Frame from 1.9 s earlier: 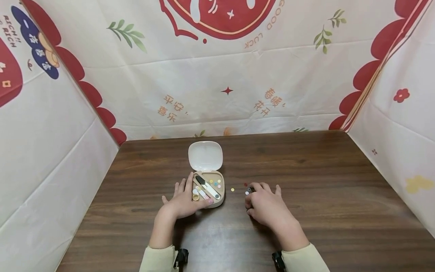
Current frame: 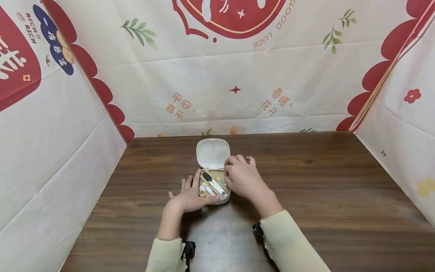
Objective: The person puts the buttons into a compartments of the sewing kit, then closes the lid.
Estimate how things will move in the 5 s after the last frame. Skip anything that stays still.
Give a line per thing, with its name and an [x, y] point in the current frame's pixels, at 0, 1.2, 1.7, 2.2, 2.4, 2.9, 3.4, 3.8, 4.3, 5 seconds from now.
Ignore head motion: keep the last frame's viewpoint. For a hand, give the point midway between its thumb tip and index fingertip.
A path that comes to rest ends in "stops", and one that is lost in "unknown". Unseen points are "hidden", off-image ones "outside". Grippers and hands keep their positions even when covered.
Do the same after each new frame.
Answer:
right hand: [234, 178] [231, 175] [237, 176] [259, 184] [270, 182] [268, 185] [267, 184] [268, 184] [268, 187] [272, 187]

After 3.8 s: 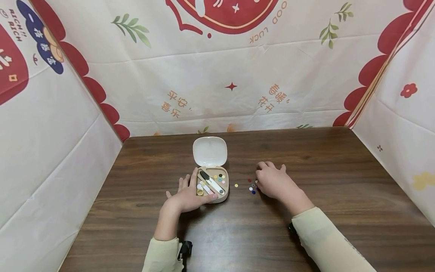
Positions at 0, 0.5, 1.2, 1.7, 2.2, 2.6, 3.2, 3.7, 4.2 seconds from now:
right hand: [265, 182] [266, 185] [270, 185] [274, 183] [287, 182] [293, 184] [292, 184] [279, 182] [251, 179]

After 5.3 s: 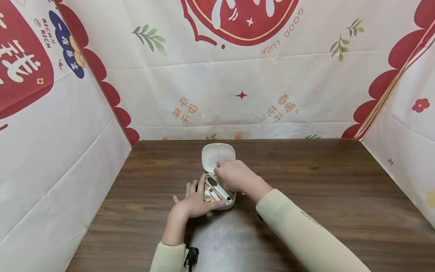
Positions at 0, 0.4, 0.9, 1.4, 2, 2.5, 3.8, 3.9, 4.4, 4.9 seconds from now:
right hand: [228, 179] [231, 179] [243, 174] [267, 179] [273, 189] stops

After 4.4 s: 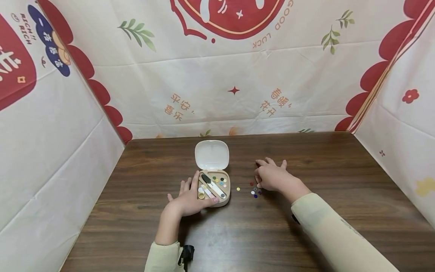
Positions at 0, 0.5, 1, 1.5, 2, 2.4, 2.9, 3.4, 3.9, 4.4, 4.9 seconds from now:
right hand: [268, 186] [267, 186] [261, 178] [243, 177] [229, 177] [221, 175] [215, 171] [215, 172] [215, 167] [236, 153] [259, 172]

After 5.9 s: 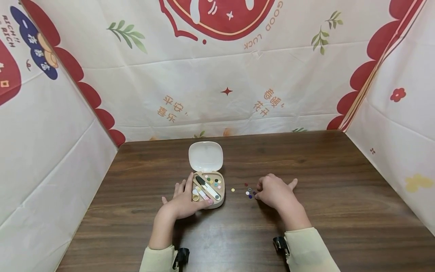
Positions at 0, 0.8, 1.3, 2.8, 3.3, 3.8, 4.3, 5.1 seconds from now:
right hand: [265, 194] [264, 194] [264, 194] [238, 189] [228, 187] [228, 188] [225, 183] [226, 177]

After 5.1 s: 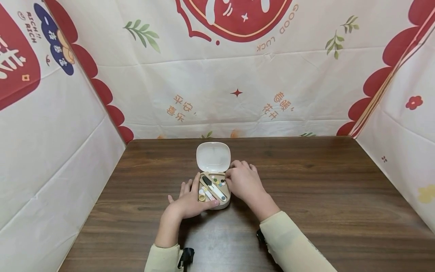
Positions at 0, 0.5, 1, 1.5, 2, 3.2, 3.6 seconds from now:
right hand: [233, 179] [231, 177] [234, 173] [249, 175] [262, 190] [264, 200] [262, 199]

